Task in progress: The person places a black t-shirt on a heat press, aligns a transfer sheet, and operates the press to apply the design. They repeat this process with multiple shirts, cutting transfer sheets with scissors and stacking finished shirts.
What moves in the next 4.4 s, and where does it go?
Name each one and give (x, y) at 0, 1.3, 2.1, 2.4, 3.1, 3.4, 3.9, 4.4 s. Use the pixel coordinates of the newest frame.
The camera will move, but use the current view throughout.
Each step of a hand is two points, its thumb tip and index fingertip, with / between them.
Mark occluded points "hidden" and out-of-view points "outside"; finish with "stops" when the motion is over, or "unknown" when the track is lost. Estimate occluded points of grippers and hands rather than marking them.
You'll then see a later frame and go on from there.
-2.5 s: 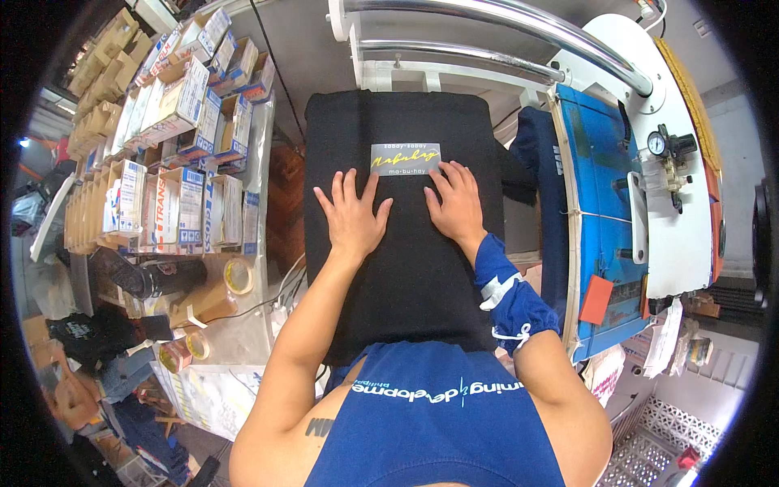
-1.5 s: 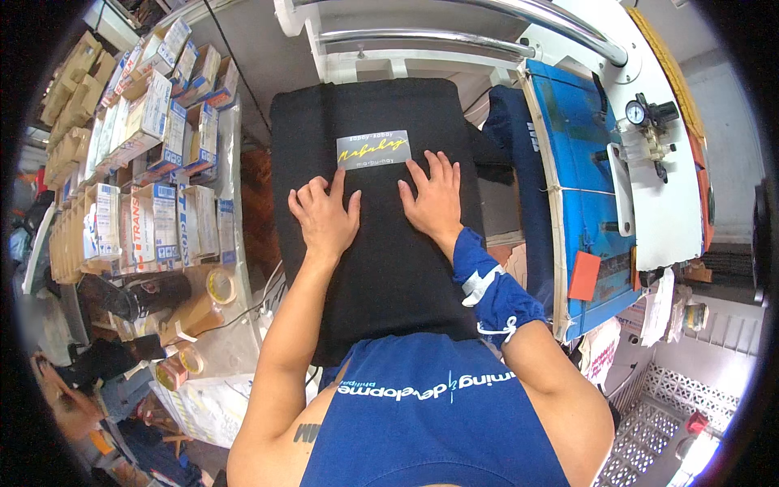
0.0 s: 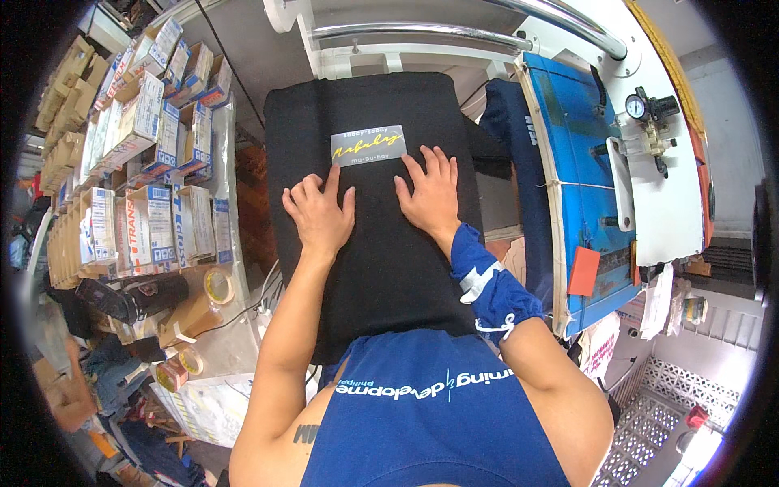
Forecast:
left hand: (349, 192)/(334, 166) (352, 192)/(337, 167) (262, 187)/(272, 197) (242, 188)/(274, 179) (197, 187)/(204, 172) (196, 187)/(203, 175) (201, 176)/(214, 164) (271, 190)/(284, 200)
right hand: (401, 180)/(408, 155) (402, 179)/(410, 156) (478, 155)/(473, 178) (493, 149)/(466, 147) (525, 145)/(514, 138) (527, 147)/(524, 152) (510, 143)/(499, 138) (486, 152)/(469, 167)

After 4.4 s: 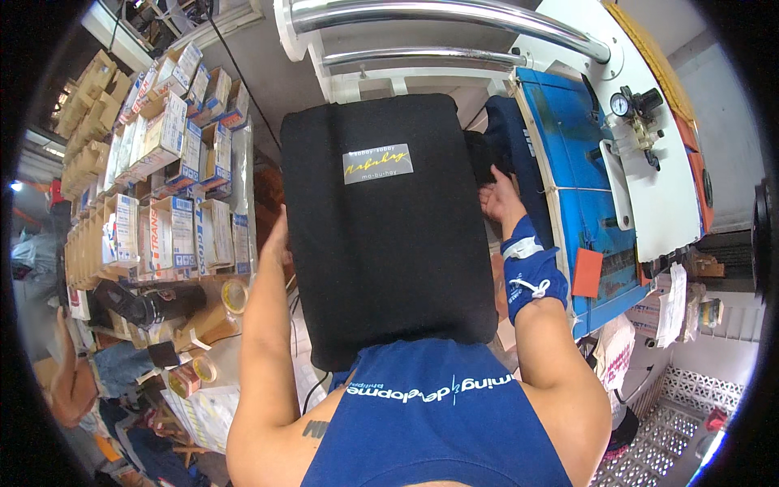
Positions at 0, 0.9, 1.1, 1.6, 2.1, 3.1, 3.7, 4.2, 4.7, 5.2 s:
blue and white sliding heat press head: (611, 183) (611, 183) (611, 183) (611, 183) (611, 183) (611, 183) (611, 183) (611, 183) (602, 180) (522, 232)
left hand: (286, 206)/(299, 215) (220, 196)/(228, 183) (219, 199)/(226, 186) (224, 198)/(229, 182) (268, 208)/(266, 212) (353, 201)/(348, 180) (353, 202)/(349, 180) (352, 216)/(355, 207) outside (355, 389)/(347, 378)
right hand: (488, 165)/(473, 181) (527, 154)/(521, 144) (524, 155)/(518, 146) (528, 154)/(518, 144) (495, 176)/(499, 183) unknown

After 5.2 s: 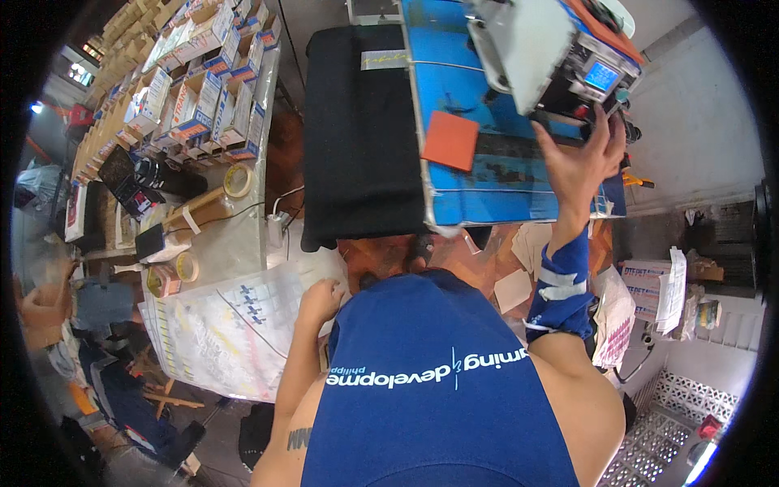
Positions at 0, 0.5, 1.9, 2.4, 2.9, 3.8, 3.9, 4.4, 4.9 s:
blue and white sliding heat press head: (511, 91) (427, 96) (413, 94) stops
navy t-shirt with cheerleader print: (615, 195) (615, 195) (572, 363) (526, 355) (642, 327) (634, 154) (596, 125) (562, 147) (590, 158)
left hand: (343, 292)/(337, 282) (339, 304)/(335, 295) (553, 349)/(560, 326) (482, 357)/(465, 329) (545, 318)/(546, 313) (594, 86)/(591, 79) (558, 24)/(548, 17) (507, 35)/(497, 32) (544, 108)/(521, 88)
right hand: (539, 125)/(592, 103) (392, 124)/(446, 46) (570, 327)/(557, 324) (597, 323)/(594, 322) (648, 285)/(652, 282) (687, 156)/(684, 151) (667, 99)/(664, 96) (607, 79)/(605, 77) (608, 131)/(606, 129)

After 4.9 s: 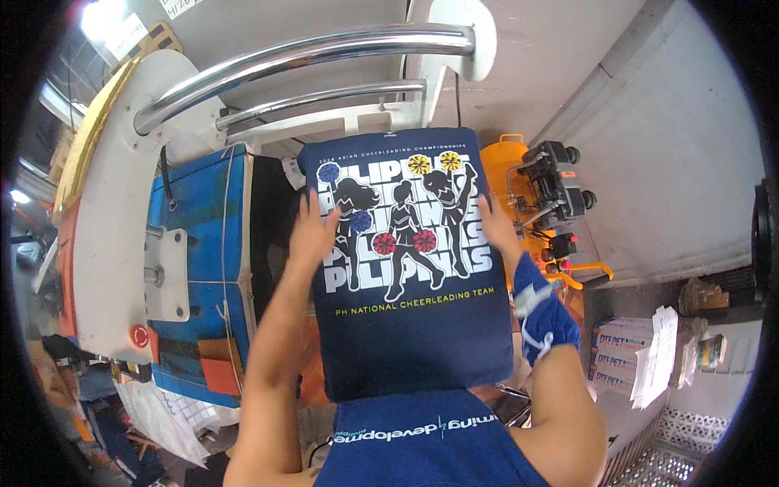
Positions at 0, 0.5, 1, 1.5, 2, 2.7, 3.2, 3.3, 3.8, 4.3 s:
blue and white sliding heat press head: (161, 262) (161, 262) (161, 262) (167, 271) (171, 261) (161, 253) (166, 258) (163, 261) (233, 304) (366, 217)
navy t-shirt with cheerleader print: (411, 262) (396, 294) (403, 302) stops
left hand: (336, 211)/(311, 191) (312, 331)/(319, 331) (315, 390)/(312, 364) (153, 350)/(140, 346) (148, 325)/(139, 322) (142, 313)/(135, 310) (146, 319)/(137, 314) (150, 325)/(138, 322) (248, 416)/(228, 409) (196, 409)/(195, 405)
right hand: (481, 198)/(491, 190) (519, 308)/(519, 317) (513, 330)/(507, 333) (444, 380)/(443, 381) (462, 407)/(462, 411) (478, 420)/(474, 423) (482, 409)/(478, 411) (483, 405)/(480, 406) (390, 402)/(389, 386) (428, 328)/(495, 310)

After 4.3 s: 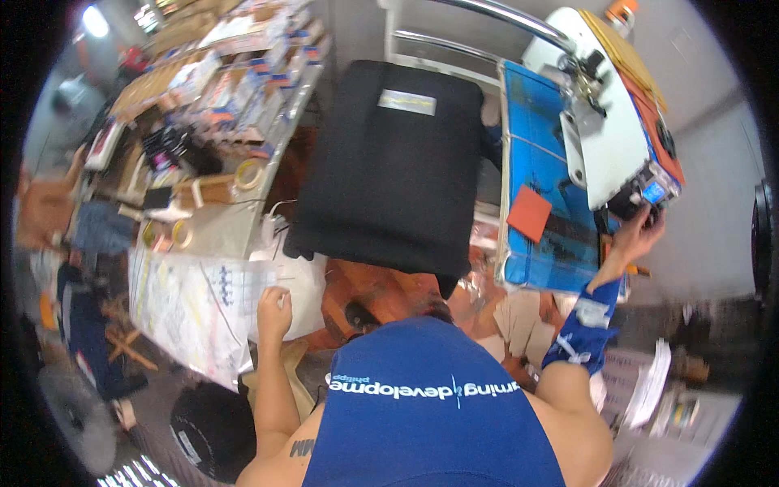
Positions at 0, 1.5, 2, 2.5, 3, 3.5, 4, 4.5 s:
large translucent transfer film: outside outside outside outside outside (275, 478) (237, 447) (228, 345)
left hand: (287, 296)/(287, 291) (326, 445)/(320, 444) outside outside outside outside outside outside
right hand: (649, 204)/(661, 209) (336, 357)/(332, 353) outside outside outside outside (188, 441)/(182, 438) (304, 319)/(301, 316)

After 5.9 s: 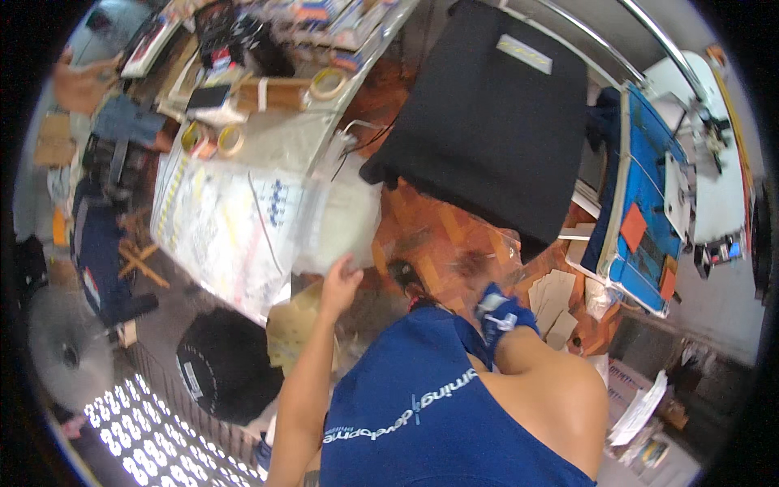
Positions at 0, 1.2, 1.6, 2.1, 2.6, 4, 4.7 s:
black t-shirt with small chest design: (487, 128) outside outside (306, 469) (306, 469) (306, 469) hidden
black t-shirt with National Team lettering: (225, 365) (225, 365) (225, 365) (225, 365) (224, 358) (366, 371) (448, 233)
left hand: (359, 272)/(347, 253) outside outside (331, 473)/(328, 471) (251, 413)/(252, 410) (294, 372)/(284, 365) (281, 212)/(270, 204)

